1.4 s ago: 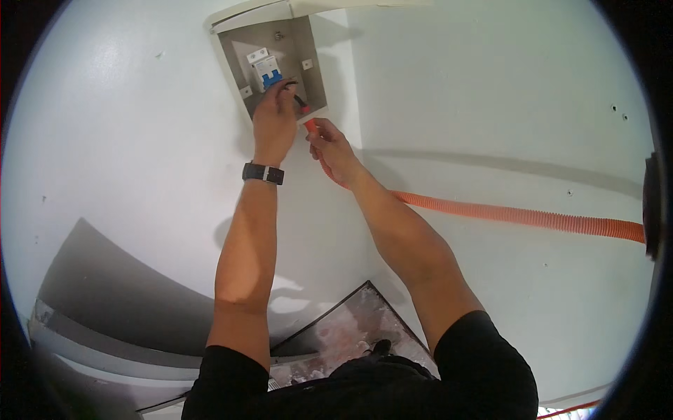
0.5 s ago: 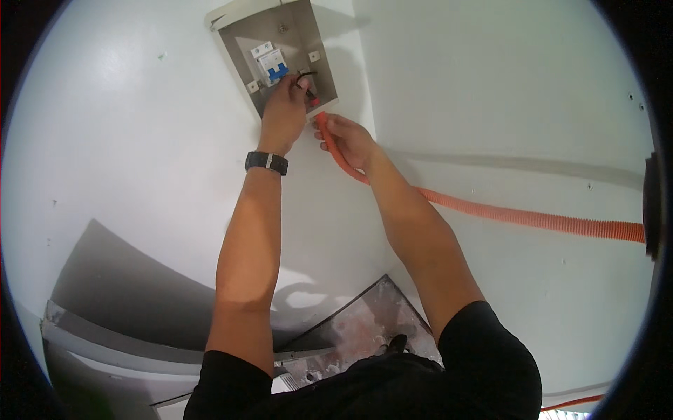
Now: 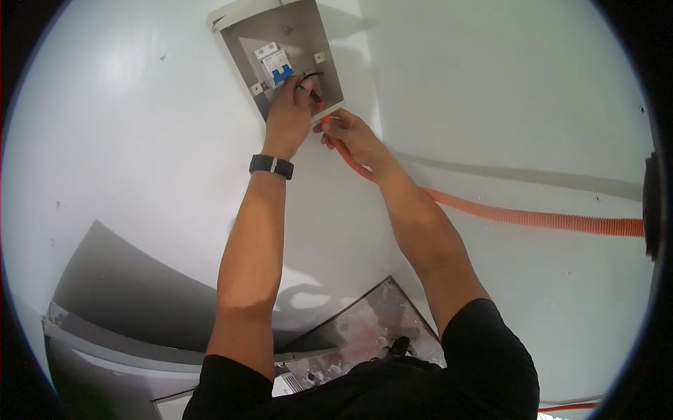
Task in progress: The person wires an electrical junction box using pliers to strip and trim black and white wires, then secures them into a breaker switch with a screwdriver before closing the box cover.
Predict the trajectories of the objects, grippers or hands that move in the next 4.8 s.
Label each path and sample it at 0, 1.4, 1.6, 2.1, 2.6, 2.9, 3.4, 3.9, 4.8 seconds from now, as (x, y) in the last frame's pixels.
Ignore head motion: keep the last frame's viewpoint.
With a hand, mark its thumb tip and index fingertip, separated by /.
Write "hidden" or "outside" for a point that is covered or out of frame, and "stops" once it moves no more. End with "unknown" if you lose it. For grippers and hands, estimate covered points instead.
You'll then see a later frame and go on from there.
pliers with blue-grey handles: hidden hidden hidden hidden hidden outside outside outside (372, 211)
pair of black wires: (306, 78) (327, 91) (322, 87) (326, 85) (346, 116) (334, 106) (344, 97) (352, 90) (316, 96)
orange corrugated conduit: (475, 209) (509, 210) (541, 159) stops
left hand: (308, 83)/(312, 85) (324, 92)/(325, 89) (321, 97)/(327, 99) (318, 90)/(330, 87) (362, 121)/(364, 117) (341, 104)/(345, 99) unknown
right hand: (323, 124)/(319, 121) (346, 160)/(353, 140) (374, 202)/(379, 178) (436, 354)/(442, 346) (429, 357)/(432, 351) (443, 365)/(447, 360) outside outside (393, 240)/(394, 217)

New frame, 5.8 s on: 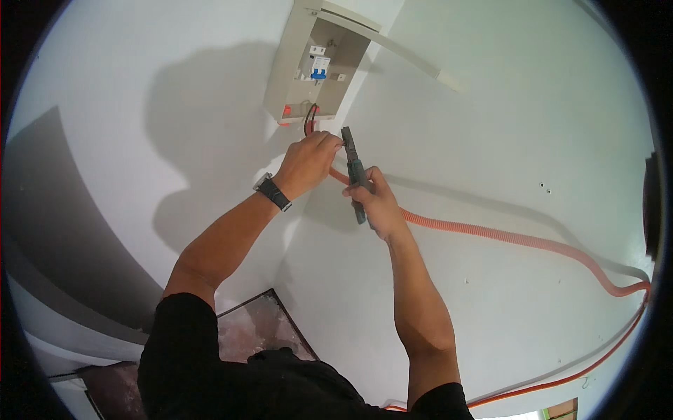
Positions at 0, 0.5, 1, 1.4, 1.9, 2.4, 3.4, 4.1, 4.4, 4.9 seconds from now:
pliers with blue-grey handles: (354, 168) (350, 163) (351, 168) (346, 164) (346, 171) (350, 155) (347, 171) (371, 172) (380, 145) (373, 142)
pair of black wires: (309, 127) (306, 125) (309, 130) (305, 125) (306, 129) (312, 114) (307, 123) (317, 124) (326, 134) (329, 132)
left hand: (336, 149)/(336, 145) (331, 144)/(331, 141) (337, 150)/(335, 148) (331, 147)/(328, 145) (330, 153)/(326, 151) (334, 139)/(331, 146) (342, 170)/(322, 156) (338, 148)/(342, 141) (347, 145)/(342, 146) (332, 136)/(340, 126)
right hand: (353, 192)/(360, 183) (347, 190)/(358, 179) (345, 195)/(353, 186) (342, 193)/(353, 181) (342, 196)/(349, 188) (347, 181)/(357, 170) (340, 195)/(338, 189) (353, 184)/(350, 179) (358, 152)/(358, 151) (352, 152)/(356, 153)

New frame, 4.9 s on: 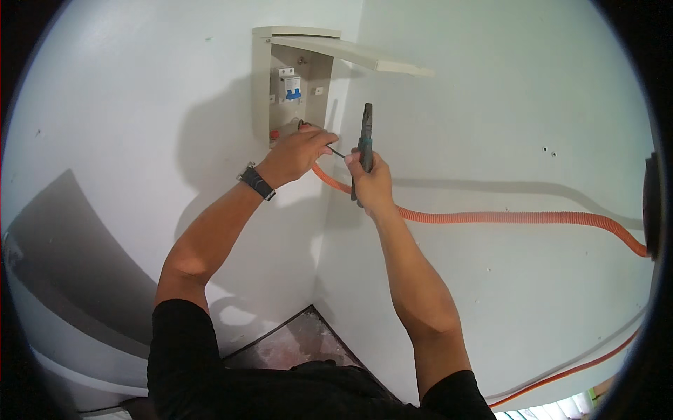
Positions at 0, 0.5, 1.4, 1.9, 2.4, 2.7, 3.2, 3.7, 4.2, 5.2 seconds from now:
pliers with blue-grey handles: (365, 145) (364, 165) (348, 172) (346, 174) (344, 181) (343, 164) (347, 159) (354, 170) (354, 155) (339, 147)
pair of black wires: (322, 144) (316, 139) (312, 139) (310, 139) (309, 140) (313, 136) (313, 134) (319, 134) (325, 155) (309, 151)
left hand: (324, 148)/(331, 136) (332, 152)/(335, 152) (333, 157)/(331, 153) (330, 156)/(329, 155) (330, 162)/(328, 160) (327, 152)/(326, 158) (340, 162)/(327, 152) (349, 154)/(330, 152) (332, 165)/(330, 154) (312, 158)/(319, 152)
right hand: (347, 158)/(353, 158) (350, 181)/(354, 180) (338, 193)/(344, 190) (340, 199)/(340, 191) (344, 202)/(342, 195) (347, 190)/(345, 178) (348, 182)/(348, 176) (342, 181)/(342, 178) (351, 173)/(354, 163) (330, 159)/(336, 163)

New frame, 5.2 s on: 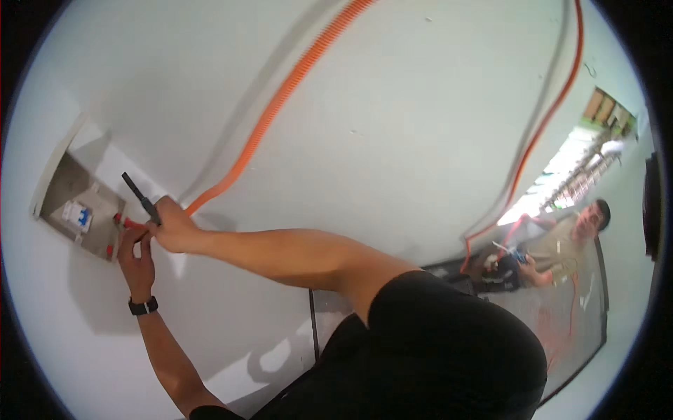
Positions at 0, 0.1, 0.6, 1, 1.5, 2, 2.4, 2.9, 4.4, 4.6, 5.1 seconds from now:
pliers with blue-grey handles: (145, 203) (157, 216) (154, 201) (174, 194) (162, 183) (156, 187) (168, 185) (187, 213) (175, 190) (187, 210) (172, 197)
pair of black wires: (137, 231) (136, 236) (125, 239) (119, 239) (119, 235) (120, 239) (127, 238) (129, 237) (127, 236) (129, 238) (124, 241)
left hand: (144, 232)/(142, 223) (141, 241)/(138, 233) (134, 227)/(137, 225) (129, 232)/(133, 228) (129, 228)/(134, 227) (129, 231)/(134, 234) (137, 234)/(141, 233) (140, 235)/(144, 229) (136, 230)/(140, 226) (140, 234)/(143, 229) (130, 231)/(137, 226)
right hand: (150, 219)/(158, 213) (146, 228)/(154, 226) (170, 217)/(162, 206) (203, 200)/(190, 185) (185, 180)/(177, 169) (176, 170)/(170, 167) (186, 181)/(180, 175) (198, 212)/(203, 214) (198, 175)/(185, 177) (216, 202)/(207, 205) (199, 191)/(183, 187)

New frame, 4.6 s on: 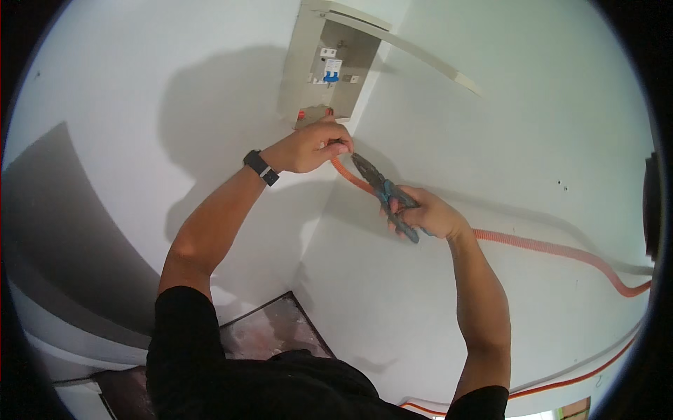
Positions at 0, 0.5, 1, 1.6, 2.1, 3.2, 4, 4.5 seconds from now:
pliers with blue-grey handles: (384, 190) (394, 175) (395, 167) (394, 167) (382, 193) (399, 155) (388, 177) (400, 168)
pair of black wires: (332, 139) (328, 133) (334, 132) (332, 131) (335, 126) (330, 122) stops
right hand: (404, 215)/(398, 207) (409, 198)/(408, 183) (415, 184)/(411, 173) (412, 185)/(412, 179) (394, 223)/(393, 216) (426, 173)/(417, 158) (398, 204)/(404, 200) (404, 196)/(412, 179)

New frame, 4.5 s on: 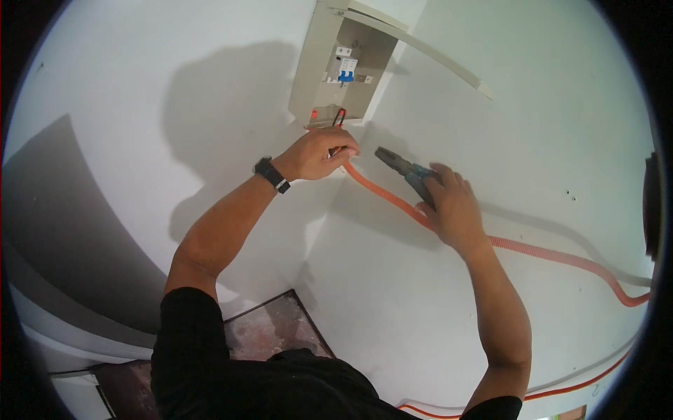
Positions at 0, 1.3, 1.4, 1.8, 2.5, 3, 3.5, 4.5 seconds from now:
pliers with blue-grey handles: (414, 174) (400, 177) (396, 181) (402, 184) (402, 165) (396, 188) (406, 168) (401, 170)
right hand: (419, 203)/(426, 186) (411, 197)/(416, 188) (404, 206)/(410, 199) (407, 213)/(411, 208) (422, 180)/(423, 174) (405, 212)/(406, 207) (422, 188)/(422, 174) (423, 188)/(423, 178)

